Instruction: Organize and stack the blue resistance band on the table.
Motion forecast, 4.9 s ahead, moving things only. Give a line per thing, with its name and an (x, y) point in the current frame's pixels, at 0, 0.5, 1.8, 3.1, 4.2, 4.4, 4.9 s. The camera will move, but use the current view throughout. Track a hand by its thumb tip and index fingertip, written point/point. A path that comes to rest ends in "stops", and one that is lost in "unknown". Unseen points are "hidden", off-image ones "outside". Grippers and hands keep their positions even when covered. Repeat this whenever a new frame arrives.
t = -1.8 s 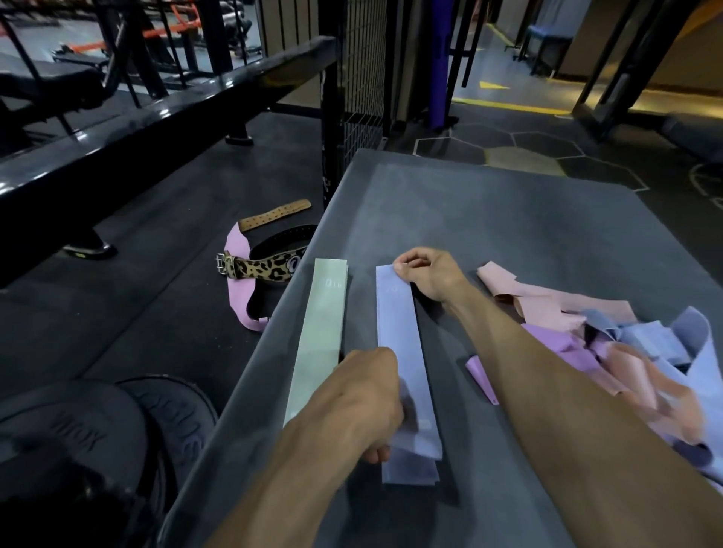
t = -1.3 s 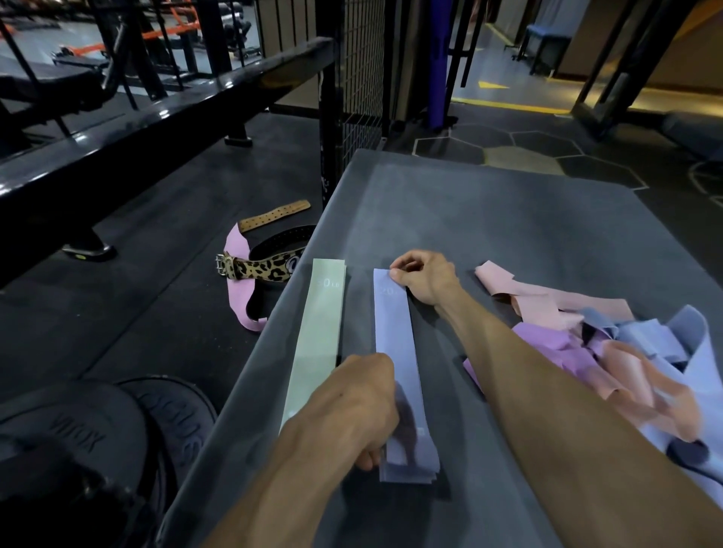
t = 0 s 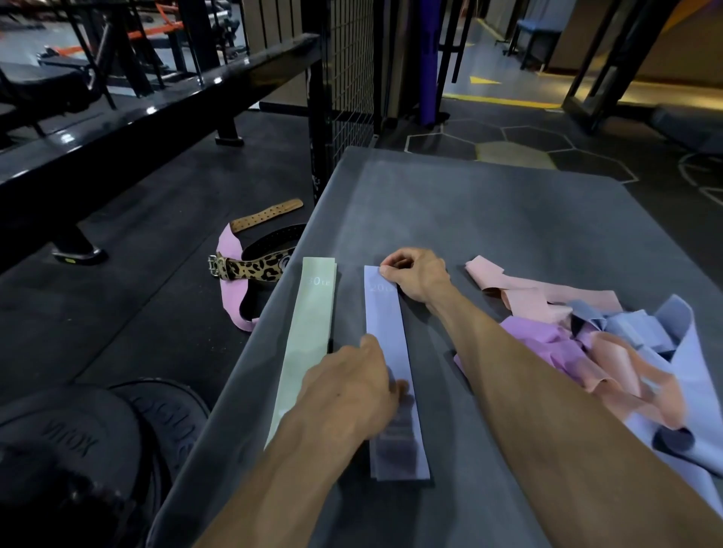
blue resistance band: (689, 357) (689, 357) outside (583, 345) (480, 324) (454, 304) (396, 339)
left hand: (404, 377)/(373, 367) (427, 373)/(374, 353) (589, 347)/(574, 340) (463, 267)/(463, 233) (348, 394)/(356, 391) (363, 409)/(362, 402) (387, 429)/(392, 441)
right hand: (381, 266)/(385, 271) (378, 261)/(386, 262) outside (582, 352)/(560, 338) (586, 231)/(577, 229) (521, 185)/(526, 188) (398, 240)/(402, 241)

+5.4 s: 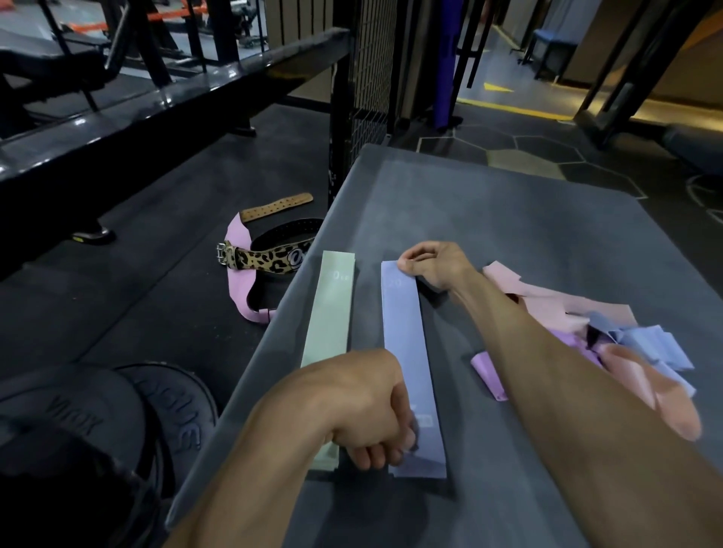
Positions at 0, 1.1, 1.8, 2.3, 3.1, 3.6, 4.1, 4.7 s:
blue resistance band: (409, 353) (412, 352) (436, 335) stops
blue resistance band: (648, 346) (648, 346) (648, 346) (648, 346) (637, 337) outside (683, 361) (630, 343)
left hand: (405, 434)/(406, 445) (414, 422)/(411, 423) (407, 372)/(417, 345) (504, 376)/(509, 352) (525, 375)/(527, 362) (560, 336)/(570, 316) (656, 392)/(654, 387) (486, 321)/(484, 314)
right hand: (399, 268)/(405, 263) (394, 267)/(405, 262) (417, 359)/(423, 337) (648, 333)/(639, 324) (642, 354)/(650, 356) outside outside outside

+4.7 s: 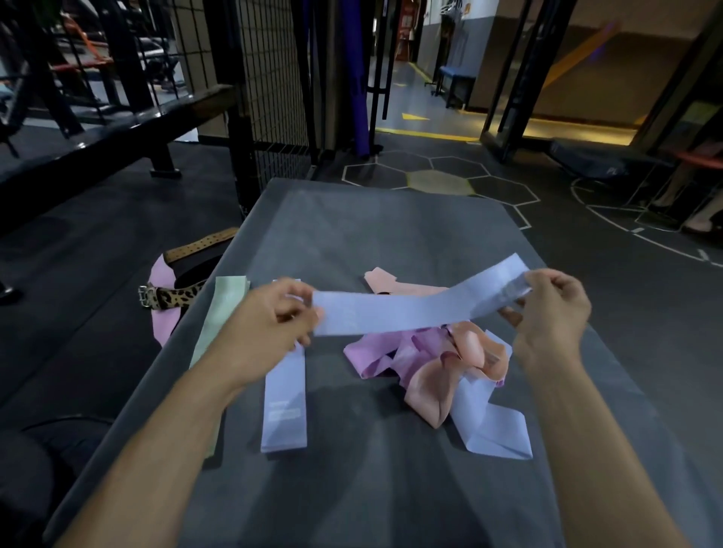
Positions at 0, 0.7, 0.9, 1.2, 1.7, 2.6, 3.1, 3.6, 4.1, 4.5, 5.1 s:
blue resistance band: (420, 311) (357, 359) (360, 350) (380, 317) (353, 257) (277, 347) (282, 348) stops
left hand: (318, 311)/(315, 306) (377, 288)/(375, 267) (376, 278)/(365, 255) (391, 336)/(394, 306) (337, 340)/(338, 351) (268, 391)/(266, 395) (263, 394)/(272, 397) (253, 407)/(262, 414) (264, 403)/(266, 404) (269, 370)/(260, 370) (278, 348)/(265, 347)
right hand: (528, 285)/(532, 275) (400, 277)/(391, 288) (378, 288)/(375, 275) (406, 235)/(414, 227) (396, 126)/(401, 123) (289, 281)/(293, 276) (290, 285)/(292, 281) (289, 284)/(303, 281) (287, 281)/(308, 276) (302, 355)/(316, 343) (325, 345)/(325, 330)

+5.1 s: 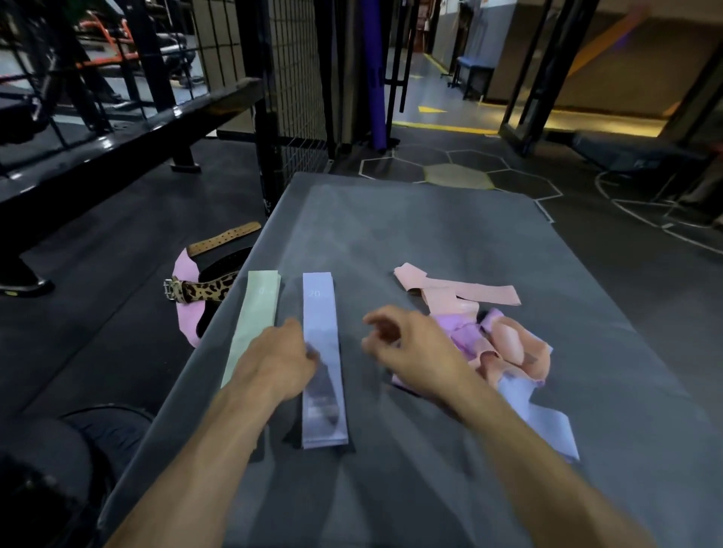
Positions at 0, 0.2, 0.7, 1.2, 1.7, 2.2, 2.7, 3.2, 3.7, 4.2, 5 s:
blue resistance band: (533, 414) (533, 414) (526, 432) (630, 333) (570, 311) (483, 293) (436, 336) (468, 296) (476, 301) (422, 291) (316, 332)
pink resistance band: (508, 353) (508, 353) (508, 353) (536, 347) (531, 389) stops
bunch of purple resistance bands: (461, 336) (461, 336) (457, 340) (493, 350) (459, 355) stops
left hand: (317, 344)/(304, 342) (372, 342)/(364, 333) (472, 382)/(464, 342) (497, 353)/(495, 352) (477, 350)/(495, 332) (435, 305)/(428, 296) (442, 279)/(444, 254) (468, 254)/(454, 222) (453, 313)/(451, 334) (396, 358)/(403, 382) (297, 403)/(286, 421)
right hand: (367, 341)/(365, 326) (477, 328)/(478, 325) (496, 396)/(521, 378) (649, 300)/(647, 310) (594, 272)/(595, 280) (506, 273)/(505, 273) (469, 332)/(481, 343) (478, 246)/(491, 250) (503, 173)/(517, 178) (462, 171)/(464, 173) (327, 242)/(329, 246)

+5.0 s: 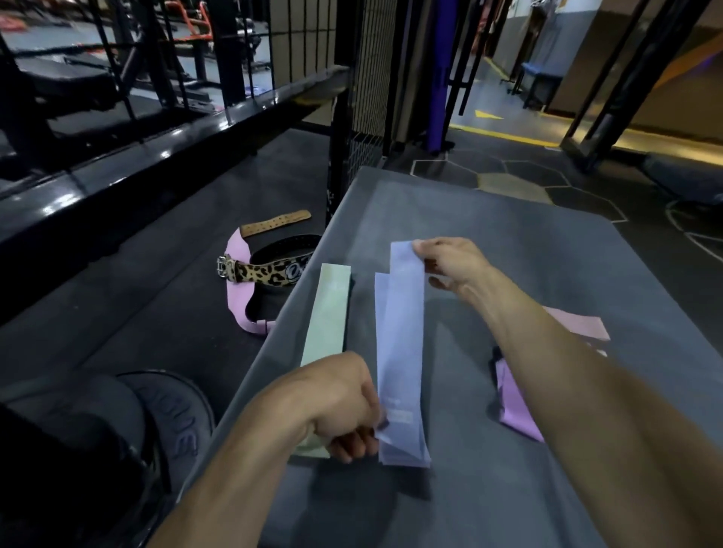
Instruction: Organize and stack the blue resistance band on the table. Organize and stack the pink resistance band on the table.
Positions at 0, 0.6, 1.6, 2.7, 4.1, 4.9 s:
blue resistance band: (403, 341) (396, 350) (398, 356) (399, 355) (419, 361) (419, 361)
pink resistance band: (644, 444) (644, 444) (644, 444) (644, 444) (654, 442) (719, 424)
bunch of purple resistance bands: (516, 401) (516, 401) (516, 401) (516, 401) (562, 389) (581, 394)
left hand: (381, 415)/(374, 435) (398, 414)/(388, 406) (387, 422)/(390, 424) (383, 426)/(387, 415) (552, 416)/(555, 392) (560, 392)/(567, 390)
right hand: (411, 245)/(413, 249) (397, 267)/(404, 268) (393, 276)/(400, 274) (378, 283)/(388, 273) (632, 415)/(644, 394) (710, 374)/(708, 381)

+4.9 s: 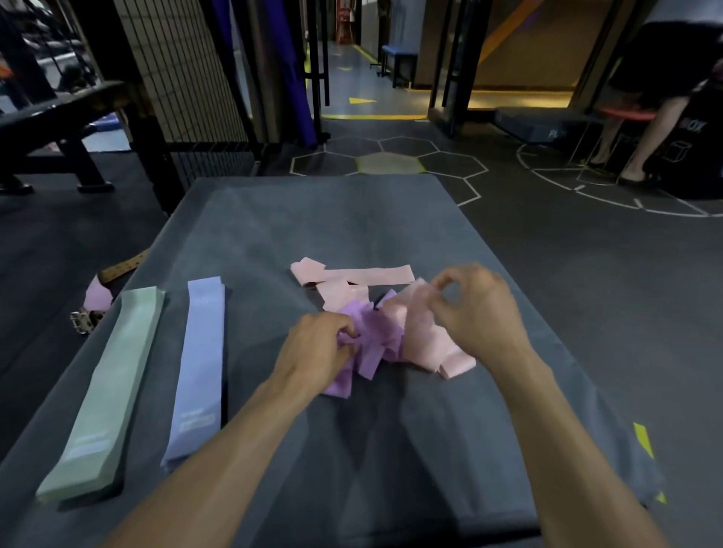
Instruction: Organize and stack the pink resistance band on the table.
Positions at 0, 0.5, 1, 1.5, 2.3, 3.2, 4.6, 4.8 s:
pink resistance band: (427, 330) (452, 274) (391, 292) (323, 339) (267, 293) (283, 344) (287, 367) (287, 367)
pink resistance band: (341, 295) (341, 295) (341, 295) (341, 295) (341, 295) (341, 295) (348, 311) (355, 306)
bunch of purple resistance bands: (366, 339) (415, 339) (381, 342) (381, 342) (381, 342) (381, 342) (405, 319) (408, 315)
left hand: (349, 343)/(354, 339) (413, 361)/(422, 336) (336, 297)/(356, 293) (290, 252)/(299, 258) (229, 226)/(235, 219) (268, 273)/(267, 274) (320, 306)/(319, 298) (316, 278)/(319, 275)
right hand: (430, 291)/(433, 296) (464, 189)/(463, 198) (400, 184)/(395, 196) (302, 265)/(311, 279) (300, 344)/(301, 363) (299, 395)/(299, 374) (370, 381)/(365, 331) (396, 352)/(391, 332)

